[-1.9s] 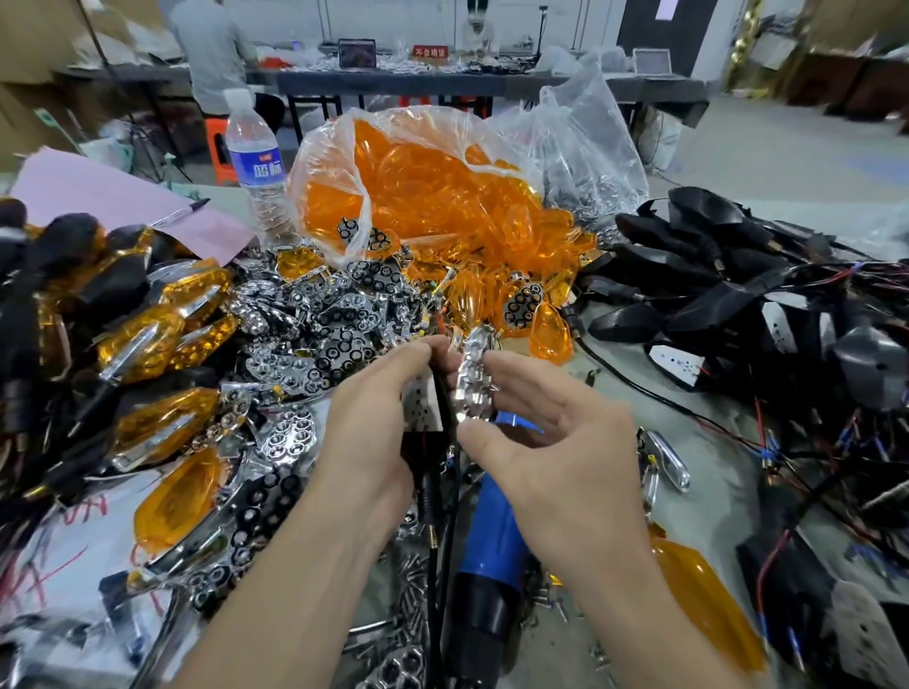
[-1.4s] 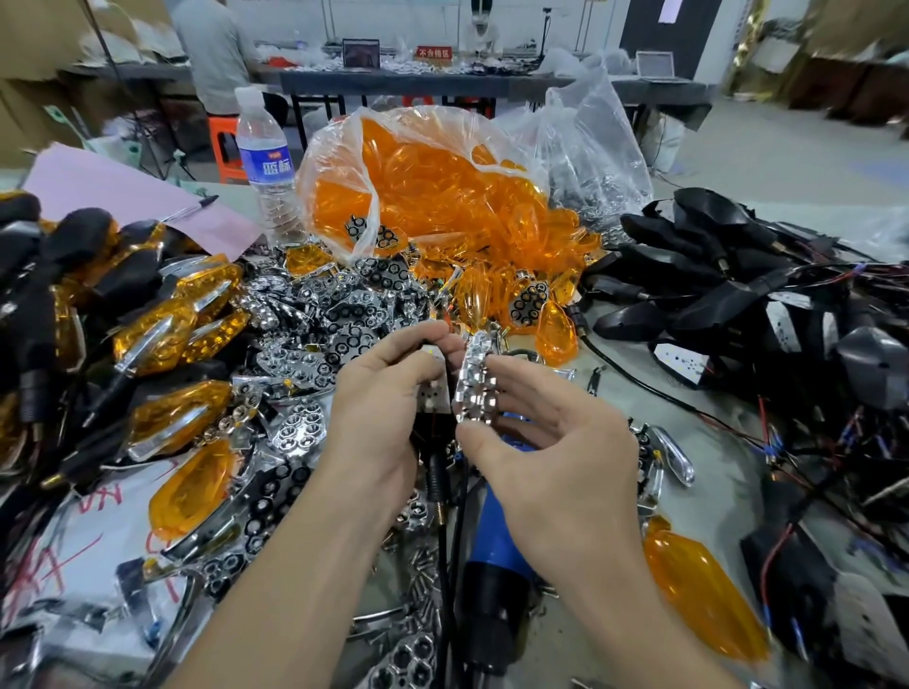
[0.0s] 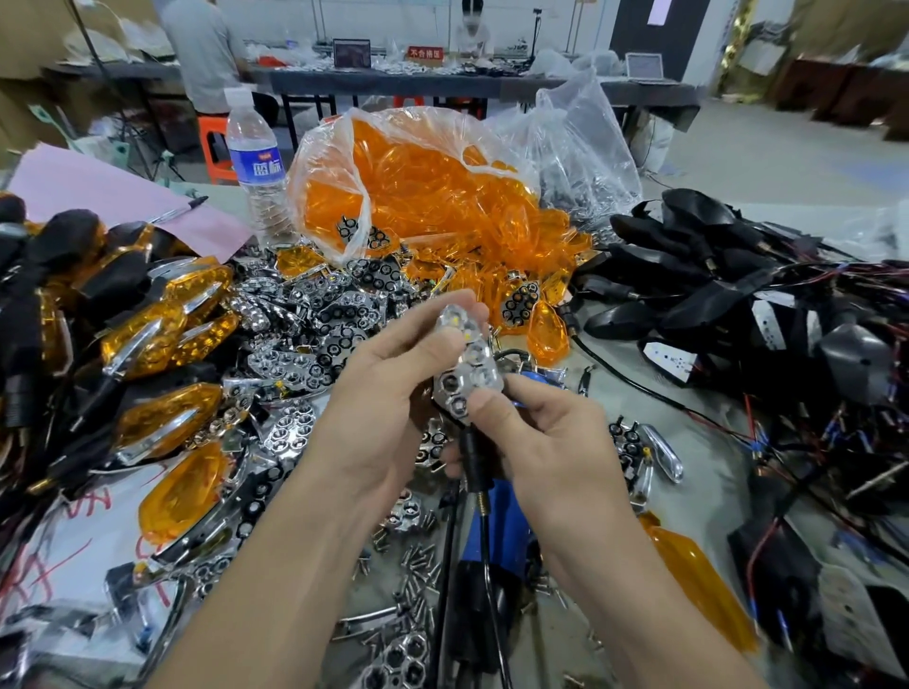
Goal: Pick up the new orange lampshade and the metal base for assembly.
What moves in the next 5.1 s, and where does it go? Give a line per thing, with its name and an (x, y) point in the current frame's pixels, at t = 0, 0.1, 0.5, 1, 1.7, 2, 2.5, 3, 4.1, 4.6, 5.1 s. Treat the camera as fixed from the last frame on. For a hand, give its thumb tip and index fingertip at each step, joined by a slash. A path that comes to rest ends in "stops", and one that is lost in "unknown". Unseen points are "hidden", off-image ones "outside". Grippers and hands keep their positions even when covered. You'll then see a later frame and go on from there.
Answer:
chrome honeycomb reflector: (466, 364) (476, 359) (463, 360) (408, 338) (414, 344) (421, 354) (450, 362) (478, 382) (429, 368) (444, 373) (441, 349)
black lamp housing with stem and wires: (467, 395) (476, 393) (465, 392) (423, 360) (431, 362) (440, 368) (468, 370) (494, 390) (449, 377) (463, 382) (461, 365)
left hand: (460, 343)/(477, 304) (471, 359)/(489, 314) (462, 351)/(478, 316) (404, 323)/(389, 260) (429, 347)/(417, 303) (421, 342)/(423, 318) (411, 322)/(460, 333) (457, 340)/(490, 348) (402, 335)/(433, 336) (421, 340)/(450, 339) (456, 387)/(447, 309)
right hand: (471, 388)/(451, 396) (476, 383)/(461, 384) (469, 403)/(456, 377) (495, 428)/(487, 416) (490, 423)/(488, 407) (518, 407)/(516, 421) (521, 391)/(515, 381) (481, 379)/(474, 379) (546, 404)/(546, 423) (536, 429)/(512, 412) (534, 411)/(526, 408)

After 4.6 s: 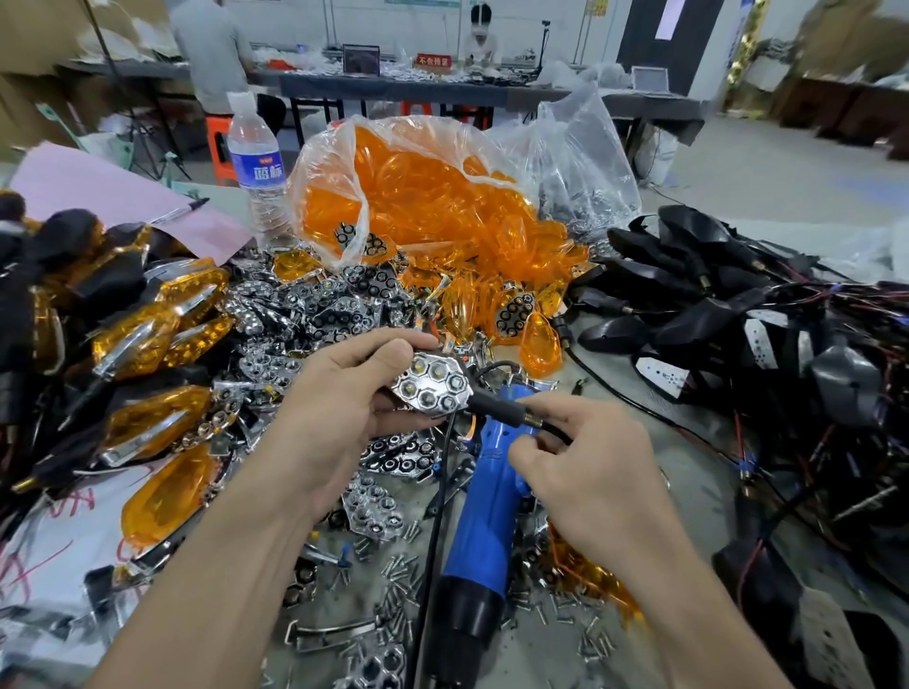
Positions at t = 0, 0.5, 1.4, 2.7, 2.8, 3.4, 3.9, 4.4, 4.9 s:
chrome honeycomb reflector: (430, 384) (428, 360) (409, 378) (471, 383) (469, 384) (484, 400) (481, 401) (490, 389) (500, 404)
black lamp housing with stem and wires: (449, 393) (448, 377) (432, 390) (490, 406) (489, 408) (497, 421) (494, 425) (501, 414) (508, 425)
left hand: (409, 350)/(438, 350) (442, 398)/(435, 320) (427, 382)/(426, 337) (464, 410)/(475, 350) (465, 409)/(476, 350) (469, 380)/(493, 360) (459, 410)/(491, 356) (468, 405)/(485, 354) (474, 419)/(507, 360)
right hand: (521, 443)/(497, 425) (520, 425)/(511, 422) (530, 427)/(519, 417) (457, 429)/(496, 340) (456, 431)/(495, 346) (503, 390)/(493, 388) (501, 396)/(495, 384) (481, 417)/(489, 361) (486, 430)/(497, 355)

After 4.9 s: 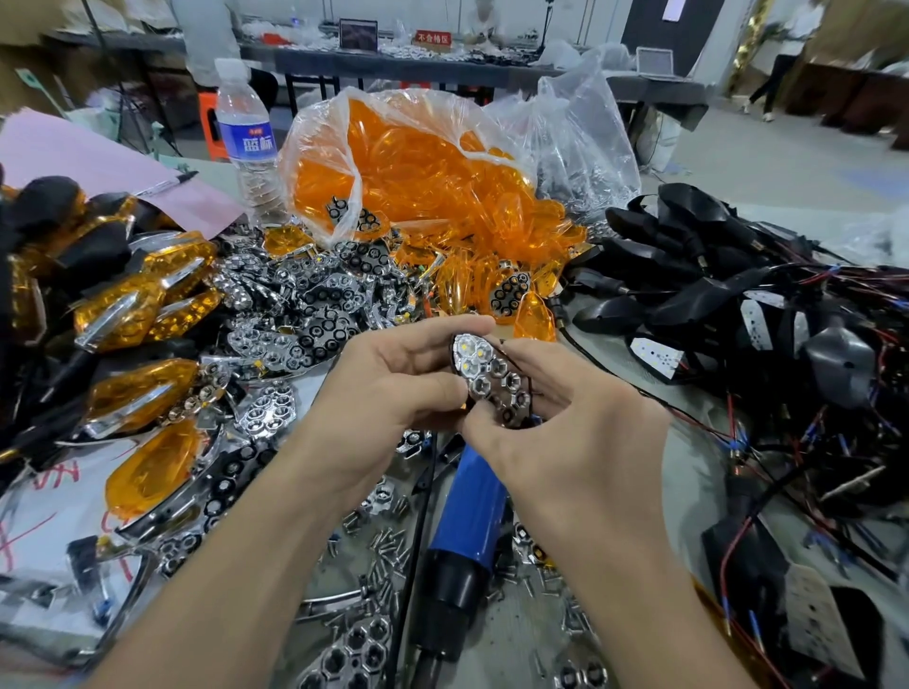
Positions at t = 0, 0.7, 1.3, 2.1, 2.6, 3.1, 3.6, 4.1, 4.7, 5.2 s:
chrome honeycomb reflector: (491, 378) (474, 369) (492, 382) (482, 390) (488, 378) (479, 388) (460, 371) (410, 337) (390, 349) (390, 340)
black lamp housing with stem and wires: (498, 399) (486, 388) (497, 401) (490, 410) (494, 396) (485, 408) (470, 392) (423, 363) (405, 378) (404, 373)
left hand: (465, 393)/(499, 334) (470, 376)/(476, 332) (473, 396)/(503, 336) (450, 383)/(489, 351) (471, 376)/(490, 344) (444, 386)/(485, 357) (428, 352)/(459, 329) (361, 314)/(384, 288) (361, 318)/(380, 350) (354, 301)/(384, 323)
right hand: (477, 403)/(489, 327) (462, 407)/(488, 350) (483, 407)/(511, 318) (463, 409)/(474, 341) (463, 406)/(482, 358) (445, 397)/(492, 318) (441, 412)/(471, 320) (453, 391)/(464, 402) (411, 408)/(435, 435) (424, 404)/(451, 459)

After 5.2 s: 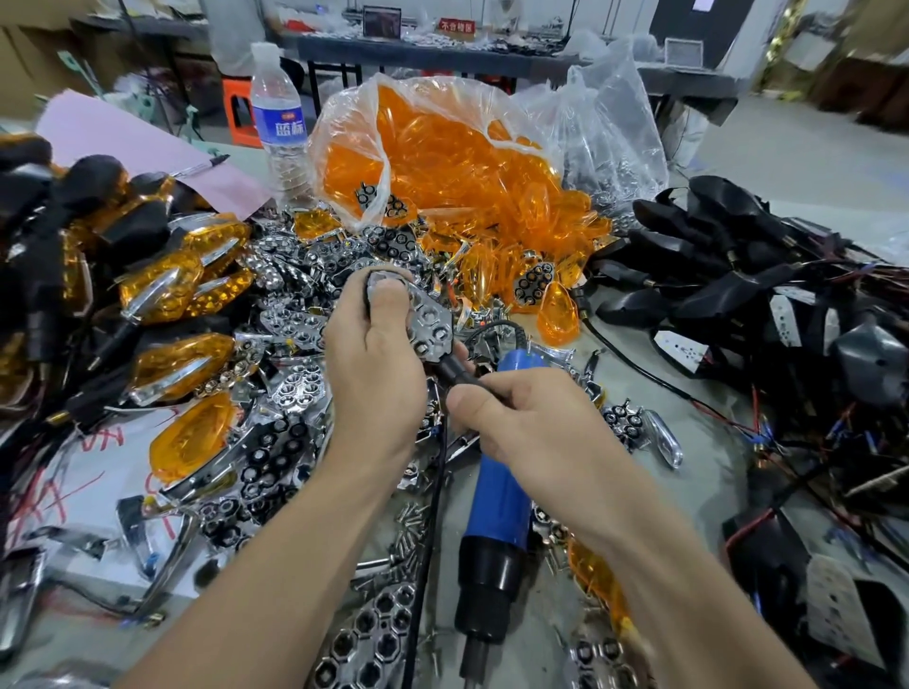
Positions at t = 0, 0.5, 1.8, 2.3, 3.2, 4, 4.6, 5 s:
chrome honeycomb reflector: (422, 320) (416, 321) (438, 301) (432, 306) (444, 320) (470, 322) (471, 327) (441, 319)
black lamp housing with stem and wires: (435, 352) (429, 354) (450, 334) (455, 320) (452, 347) (469, 365) (479, 359) (455, 349)
left hand: (389, 281)/(417, 303) (384, 280)/(418, 301) (452, 351)/(449, 236) (433, 376)/(462, 267) (436, 286)/(470, 260) (451, 300)/(478, 279) (444, 316)/(480, 292) (426, 309)/(443, 271)
right hand: (454, 384)/(477, 438) (450, 386)/(496, 442) (479, 386)/(497, 438) (466, 348)/(475, 309) (454, 331)/(462, 297) (482, 325)/(482, 286) (450, 344)/(465, 288) (476, 374)/(488, 320)

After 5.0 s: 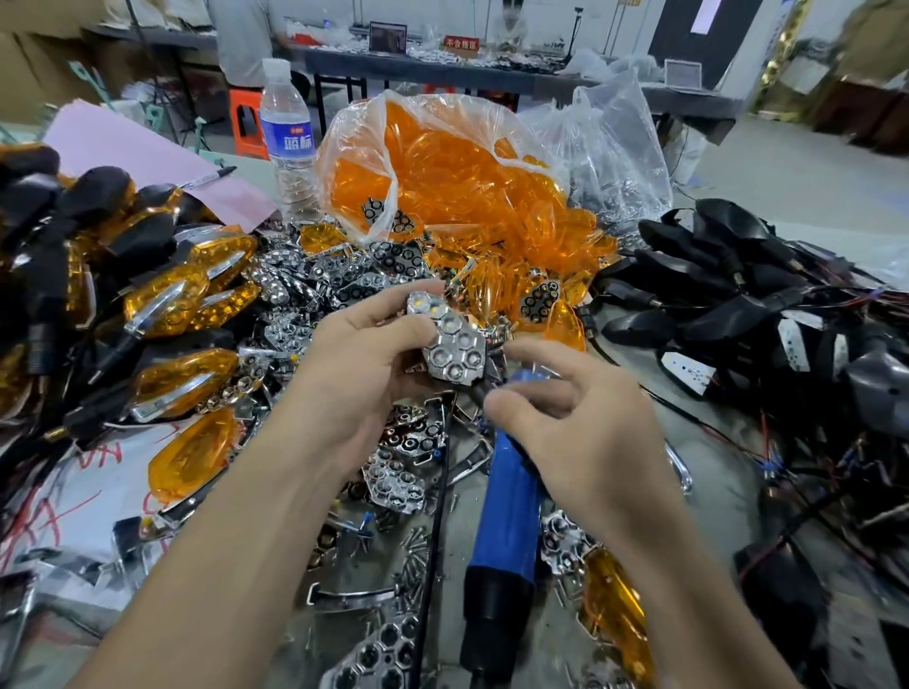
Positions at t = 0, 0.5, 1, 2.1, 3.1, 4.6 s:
chrome honeycomb reflector: (449, 340) (439, 334) (436, 351) (472, 360) (473, 377) (281, 315)
black lamp housing with stem and wires: (463, 371) (460, 366) (459, 380) (492, 385) (487, 406) (277, 346)
left hand: (435, 329)/(452, 292) (430, 317)/(451, 283) (413, 323)/(438, 316) (459, 341)/(475, 307) (466, 331)/(493, 351) (277, 297)/(293, 297)
right hand: (485, 397)/(497, 342) (489, 399)/(484, 391) (498, 411)/(506, 441) (479, 378)/(481, 405) (493, 353)/(478, 387) (426, 380)/(413, 371)

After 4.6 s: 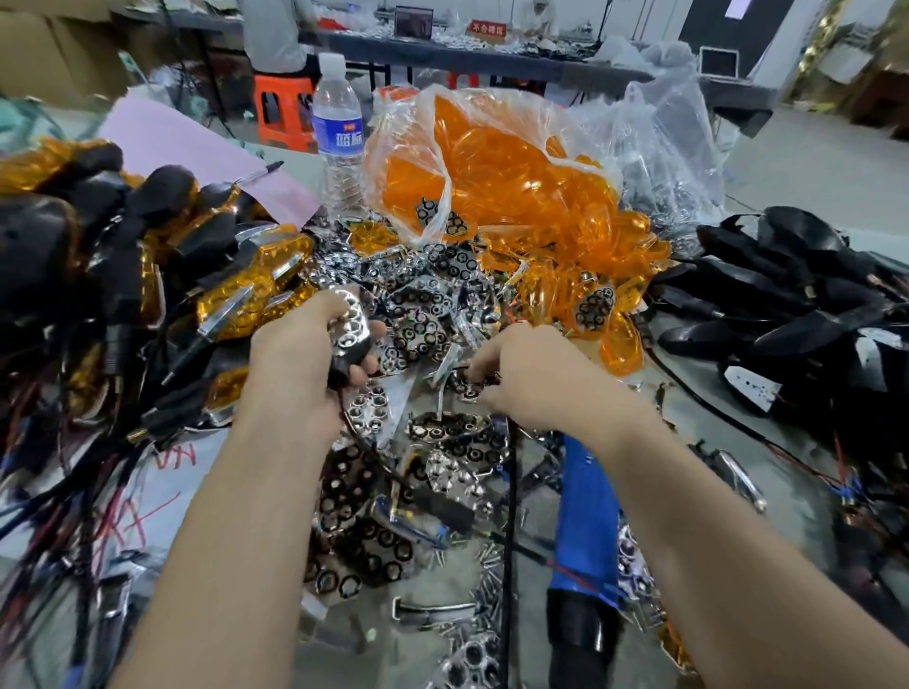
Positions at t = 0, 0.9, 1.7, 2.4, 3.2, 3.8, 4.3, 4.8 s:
chrome honeycomb reflector: (349, 321) (366, 339) (374, 340) (390, 342) (474, 355) (468, 361) (470, 334) (482, 348)
black lamp housing with stem and wires: (345, 352) (361, 370) (369, 374) (384, 377) (463, 385) (456, 391) (473, 384) (484, 395)
orange lampshade with chrome strip: hidden (701, 620) (701, 620) (701, 620) (701, 620) (609, 437) (508, 357) (512, 364)
orange lampshade: (541, 294) hidden (528, 319) (521, 323) (553, 473) stops
left hand: (346, 304)/(362, 304) (365, 317)/(386, 307) (370, 314)/(397, 301) (386, 319)/(411, 309) (475, 345)/(491, 348) (469, 349)/(486, 352) (480, 345)/(517, 333) (490, 334)/(515, 321)
right hand: (485, 388)/(471, 378) (496, 334)/(476, 302) (540, 325)/(529, 310) (517, 324)/(527, 332) (680, 598)/(676, 572) (618, 405)/(611, 400) (494, 400)/(514, 355) (504, 401)/(530, 338)

